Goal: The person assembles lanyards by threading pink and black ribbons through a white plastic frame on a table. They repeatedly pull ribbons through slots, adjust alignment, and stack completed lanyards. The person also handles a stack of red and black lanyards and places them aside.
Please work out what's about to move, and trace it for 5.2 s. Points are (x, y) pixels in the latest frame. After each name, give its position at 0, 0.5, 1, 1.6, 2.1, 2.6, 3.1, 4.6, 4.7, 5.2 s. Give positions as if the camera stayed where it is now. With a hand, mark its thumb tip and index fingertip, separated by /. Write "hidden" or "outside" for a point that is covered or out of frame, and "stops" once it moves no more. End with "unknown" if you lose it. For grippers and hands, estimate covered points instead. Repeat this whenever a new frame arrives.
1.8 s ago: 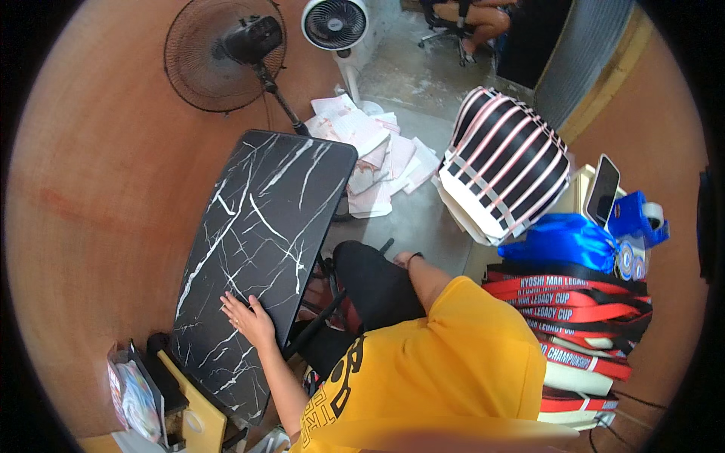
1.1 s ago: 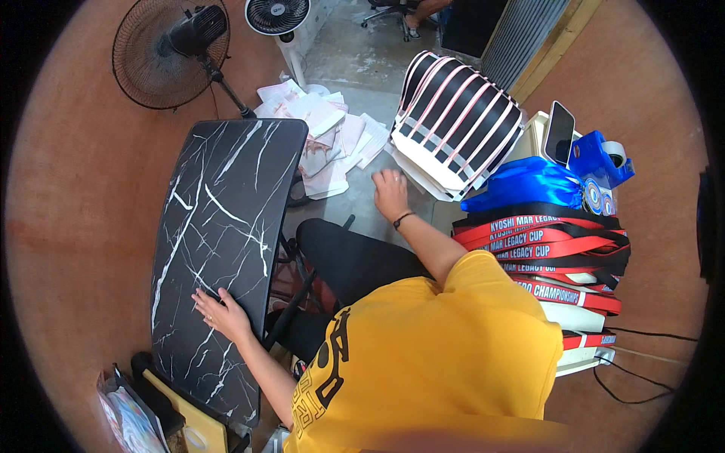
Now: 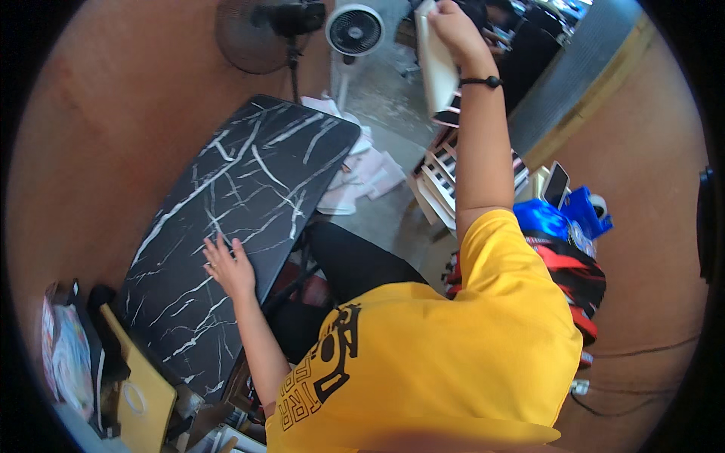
paper sheet with black lanyard ribbons: (442, 68) (246, 213) (245, 230) (242, 250) stops
strip of masking tape: (359, 246) (204, 343) (213, 363) (216, 357) (222, 360) (225, 362) (221, 362) (227, 362) stops
strip of masking tape: hidden (230, 235) (211, 266) (174, 316) (173, 306) stops
strip of masking tape: hidden (272, 151) (252, 172) (232, 194) (237, 190) stops
left hand: (235, 241)/(217, 236) (148, 352)/(167, 314) (179, 368)/(183, 359) (180, 375)/(183, 360) (174, 345)/(169, 344) (181, 346)/(179, 347) (160, 340)/(166, 346) (192, 342)/(163, 350) stops
right hand: (421, 8)/(426, 6) (155, 317)/(151, 307) (184, 346)/(179, 346) (185, 340)/(172, 333) (186, 347)/(184, 336) (186, 346)/(185, 341) (187, 341)/(175, 336) (183, 336)/(180, 333) (182, 334)/(178, 330) (179, 331)/(177, 329)

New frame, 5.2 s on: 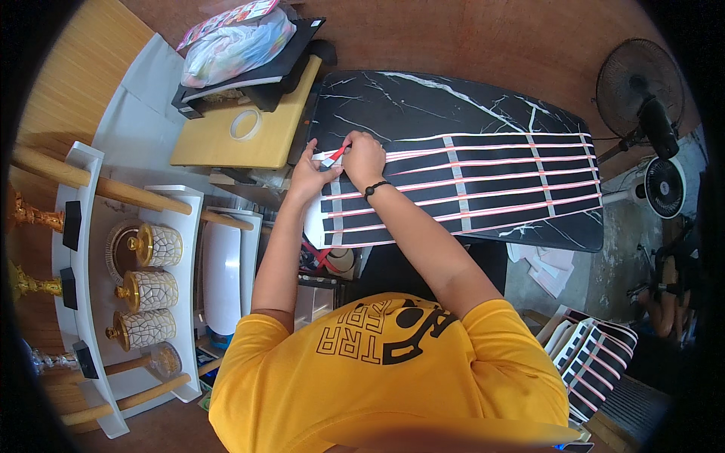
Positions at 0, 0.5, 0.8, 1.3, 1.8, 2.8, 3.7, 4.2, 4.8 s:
paper sheet with black lanyard ribbons: (459, 185) (459, 184) (458, 185) (446, 174) stops
strip of masking tape: (336, 206) (337, 206) (336, 209) (320, 197) (316, 202) (303, 216) (293, 243) (317, 232) hidden
left hand: (341, 168)/(316, 141) (337, 163)/(338, 159) (333, 184)/(332, 177) (299, 186)/(299, 182) (297, 222)/(294, 215) (275, 241)/(277, 237) (272, 291)/(272, 276) (333, 255)/(338, 259) (286, 186)/(280, 187)
right hand: (347, 149)/(348, 146) (344, 169)/(347, 167) (344, 165)/(349, 163) (329, 143)/(332, 142) (331, 159)/(333, 155) (332, 193)/(336, 192) (331, 199)/(339, 195) (333, 192)/(339, 188) (408, 156)/(407, 148)

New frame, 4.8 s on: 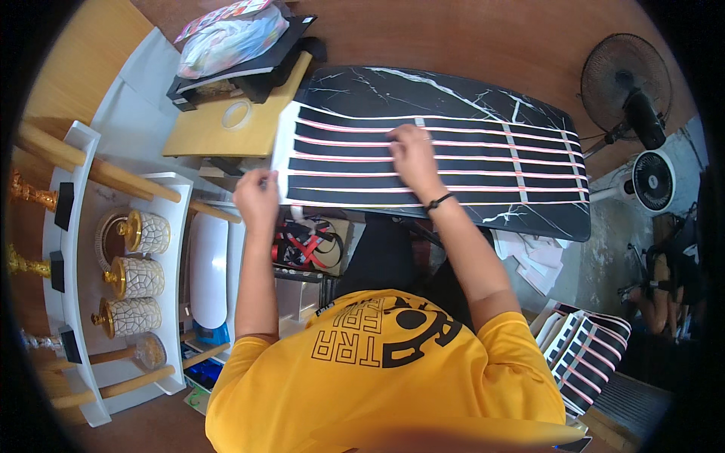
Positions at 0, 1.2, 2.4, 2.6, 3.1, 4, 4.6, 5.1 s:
strip of masking tape: (423, 159) (367, 167) (368, 178) (367, 177) (366, 179) (364, 171) (364, 172) (363, 163)
strip of masking tape: (515, 163) (474, 168) stops
left hand: (273, 174)/(267, 175) (369, 120)/(375, 112) (372, 146)/(367, 136) (374, 158)/(372, 143) (375, 158)/(370, 141) (362, 130)/(357, 121) (345, 162)/(331, 159) (336, 169)/(323, 173)
right hand: (391, 145)/(391, 137) (370, 135)/(379, 118) (376, 134)/(377, 129) (379, 126)/(377, 123) (379, 111)/(384, 99) (378, 138)/(381, 129) (381, 133)/(380, 129) (375, 142)/(380, 141)

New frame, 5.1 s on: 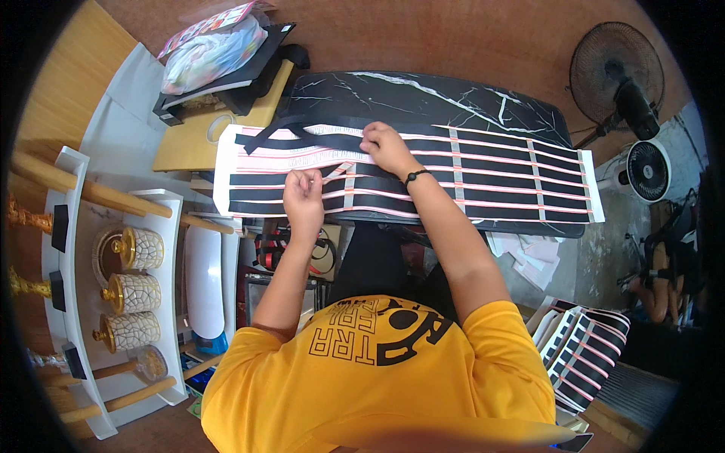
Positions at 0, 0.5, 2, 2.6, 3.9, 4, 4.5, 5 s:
paper sheet with black lanyard ribbons: (416, 173) (414, 172) (419, 163) (433, 162) (436, 170) (437, 170) stops
strip of masking tape: (347, 171) (345, 174) (342, 238) (358, 209) stops
left hand: (320, 178)/(306, 184) (317, 186)/(301, 192) (311, 287)/(313, 284) (326, 210)/(328, 194) (445, 124)/(439, 124) (444, 124)/(440, 125) stops
right hand: (360, 148)/(364, 146) (359, 166)/(362, 164) (370, 186)/(372, 177) (373, 182)/(368, 169) (448, 132)/(453, 127) (447, 131)/(454, 127) (446, 131)/(454, 130) (446, 144)/(466, 109)

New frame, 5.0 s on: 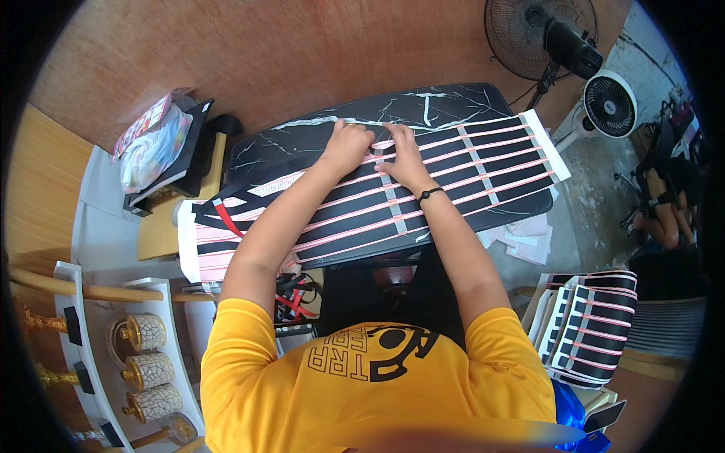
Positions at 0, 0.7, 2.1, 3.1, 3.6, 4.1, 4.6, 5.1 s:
paper sheet with black lanyard ribbons: (383, 193) (381, 188) (381, 184) (373, 189) (373, 183) (371, 184) (375, 184) (360, 183)
strip of masking tape: (390, 193) (387, 196) (380, 212) (366, 219) (368, 238) (359, 244) (377, 276) (351, 248)
left hand: (367, 149)/(366, 145) (358, 116)/(358, 110) (356, 233)/(354, 234) (345, 242)/(339, 244) (352, 274)/(344, 278) (334, 280)/(327, 284) (363, 333)/(364, 327) (307, 232)/(284, 221)
right hand: (379, 166)/(386, 126) (377, 172)/(385, 116) (387, 155)/(388, 152) (392, 173)/(392, 170) (391, 190)/(393, 187) (396, 208)/(398, 205) (395, 204)/(400, 198) (396, 209)/(397, 193)

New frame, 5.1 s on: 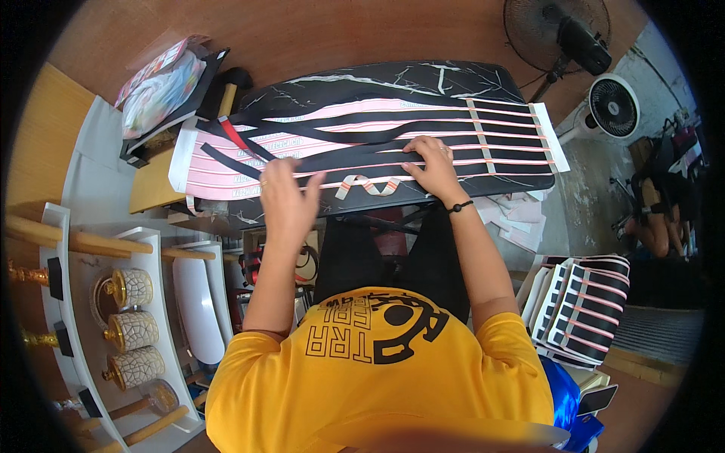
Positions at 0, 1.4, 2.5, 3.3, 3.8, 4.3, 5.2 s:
paper sheet with black lanyard ribbons: (372, 138) (353, 155) (349, 152) (363, 152) (377, 152) stops
strip of masking tape: hidden (284, 236) (247, 218) (247, 218) (247, 218) hidden hidden
strip of masking tape: (368, 185) (368, 185) (358, 217) (346, 218) stops
left hand: (319, 175)/(297, 162) (287, 257)/(283, 250) (363, 252)/(359, 254) (376, 182)/(377, 184) (427, 102)/(419, 102) (423, 99)/(416, 102) (403, 74)/(404, 67)
right hand: (405, 167)/(408, 152) (398, 171)/(398, 157) (361, 171)/(361, 161) (424, 112)/(432, 99) (424, 114)/(435, 103) (423, 106)/(430, 105) (424, 122)/(439, 78)

